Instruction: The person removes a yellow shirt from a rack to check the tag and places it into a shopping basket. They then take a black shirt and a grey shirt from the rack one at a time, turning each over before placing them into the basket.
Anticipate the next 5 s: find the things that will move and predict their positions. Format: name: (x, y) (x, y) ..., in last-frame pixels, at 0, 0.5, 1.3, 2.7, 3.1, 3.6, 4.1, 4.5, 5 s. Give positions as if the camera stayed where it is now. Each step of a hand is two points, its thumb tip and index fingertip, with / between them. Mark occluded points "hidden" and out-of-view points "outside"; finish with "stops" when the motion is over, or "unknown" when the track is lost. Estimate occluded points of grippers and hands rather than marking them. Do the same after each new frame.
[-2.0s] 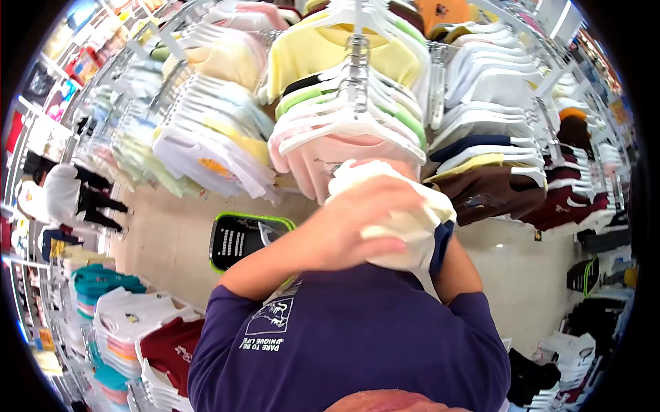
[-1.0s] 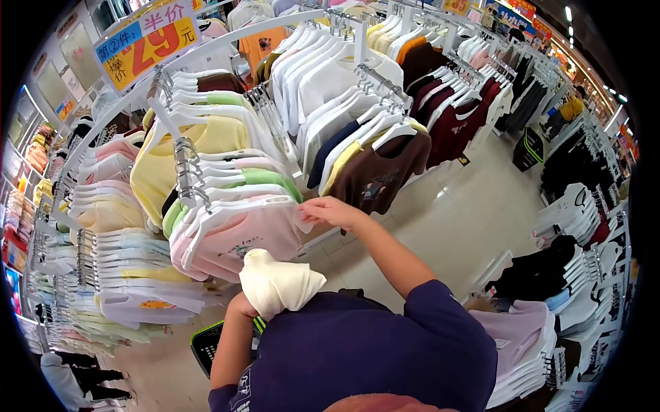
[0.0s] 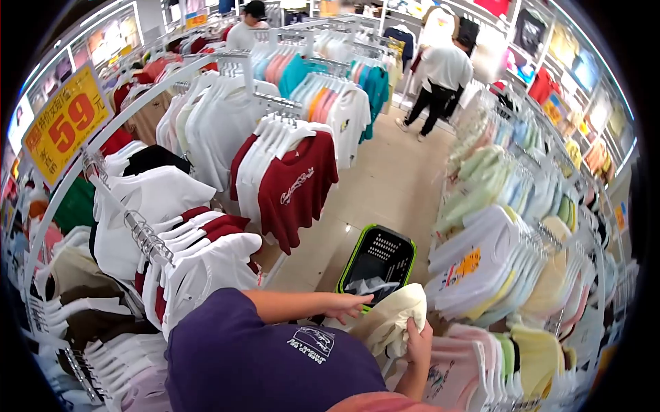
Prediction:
pale yellow shirt with navy trim: (392, 319) (357, 243) (384, 238) (380, 232) (366, 235) (358, 228) (357, 230) (363, 236) (406, 265)
left hand: (373, 297)/(370, 307) (355, 229)/(365, 232) (377, 217)/(384, 217) (367, 224)/(358, 211) (360, 229)/(364, 226) (348, 219)/(359, 221) (352, 227)/(352, 221) (358, 229)/(359, 222) (350, 245)/(342, 233)
right hand: (409, 319)/(406, 312) (368, 245)/(360, 243) (401, 221)/(374, 218) (402, 218)/(376, 213) (382, 207)/(379, 199) (359, 215)/(377, 188) (363, 222)/(380, 202) (369, 235)/(370, 226) (412, 265)/(416, 260)

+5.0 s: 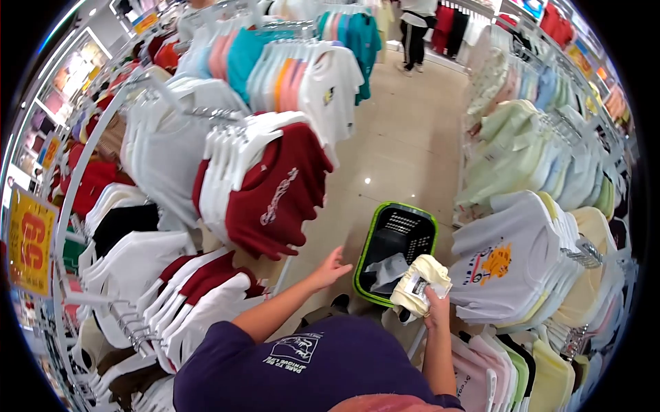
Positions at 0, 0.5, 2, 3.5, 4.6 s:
pale yellow shirt with navy trim: (421, 285) (423, 318) (418, 282) (412, 277) hidden
translucent plastic bag: (387, 271) (387, 271) (412, 257) (406, 271) (401, 274)
left hand: (351, 267)/(343, 248) (341, 297)/(339, 285) (399, 277)/(413, 264) (399, 279)/(415, 260) (355, 287)/(361, 281)
right hand: (427, 287)/(433, 276) (427, 313)/(428, 310) (423, 281)/(418, 275) (422, 282)/(425, 273) (424, 328)/(427, 329)

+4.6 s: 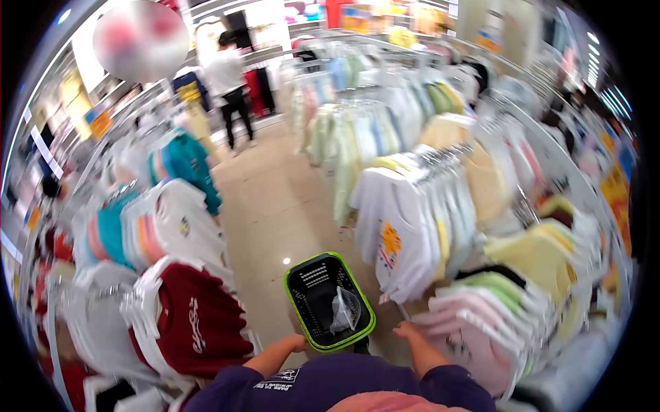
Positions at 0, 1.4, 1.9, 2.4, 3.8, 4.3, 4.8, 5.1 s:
left hand: (307, 350)/(309, 342) outside outside outside outside unknown
right hand: (392, 331)/(397, 329) outside outside outside unknown

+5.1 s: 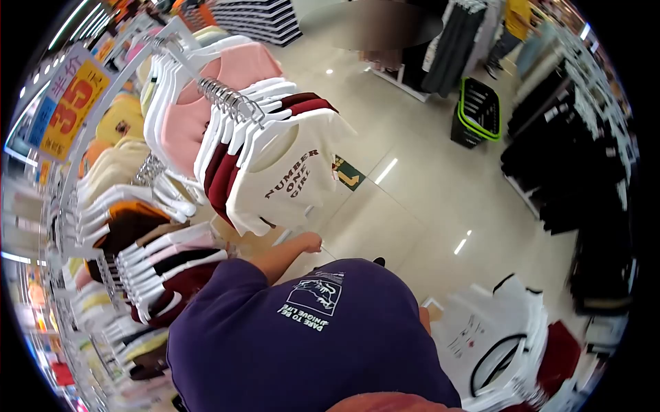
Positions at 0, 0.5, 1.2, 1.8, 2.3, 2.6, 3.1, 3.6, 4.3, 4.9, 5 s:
left hand: (320, 251)/(316, 248) (357, 213)/(354, 213) (344, 157)/(339, 157) (337, 122)/(326, 123) (323, 103)/(314, 104) (303, 101)/(298, 104) (319, 107)/(313, 112) (371, 106)/(372, 115) (318, 102)/(319, 108) (305, 94)/(304, 96) (297, 87)/(297, 90)
right hand: (407, 308)/(411, 312) (439, 239)/(441, 242) (432, 147)/(434, 150) (402, 77)/(401, 80) (364, 62)/(365, 65) (339, 56)/(341, 58) (320, 56)/(322, 58) (327, 51)/(327, 52) (319, 48)/(321, 49) (299, 55)/(301, 56) (291, 50)/(294, 51)

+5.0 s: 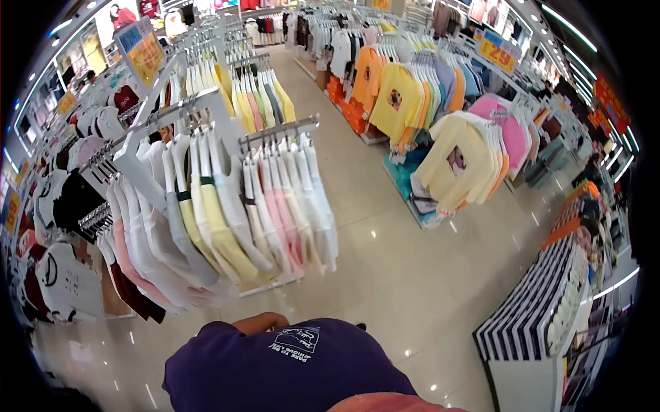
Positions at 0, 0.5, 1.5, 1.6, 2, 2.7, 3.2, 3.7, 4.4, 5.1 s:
left hand: (286, 335)/(292, 333) (351, 313)/(349, 309) (354, 235)/(348, 236) (349, 234)/(343, 235) (358, 224)/(352, 228) (375, 160)/(369, 163) (345, 167)/(339, 171) (324, 136)/(320, 139) (316, 119)/(313, 123) (326, 94)/(324, 97)
right hand: (373, 357)/(375, 359) (430, 333)/(428, 336) (442, 251)/(442, 255) (434, 241)/(434, 244) (428, 222)/(429, 227) (419, 178)/(420, 182) (410, 159)/(411, 163) (380, 127)/(381, 131) (385, 47)/(386, 46) (386, 52)/(388, 48)

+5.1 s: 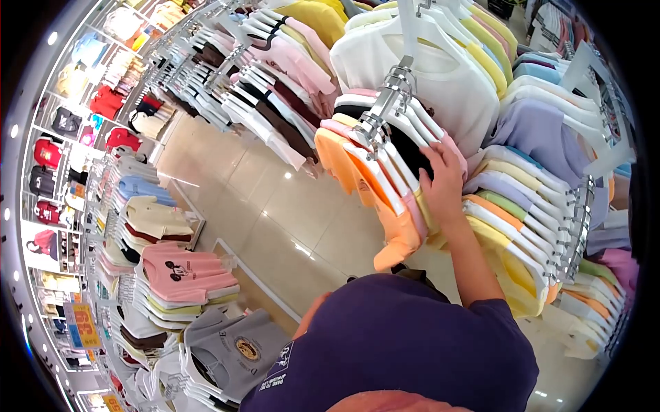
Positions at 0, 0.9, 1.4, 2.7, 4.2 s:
black shirt on a white hanger: (405, 147) (425, 154) (474, 216) (342, 228) (266, 191)
left hand: (337, 296)/(334, 293) (298, 302)/(297, 299) (308, 275)/(308, 271) (238, 285)/(243, 256) (229, 260)/(227, 246)
right hand: (427, 170)/(426, 151) (438, 190)/(449, 180) (509, 296)/(527, 281) (393, 292)/(393, 239) (277, 184)/(272, 157)

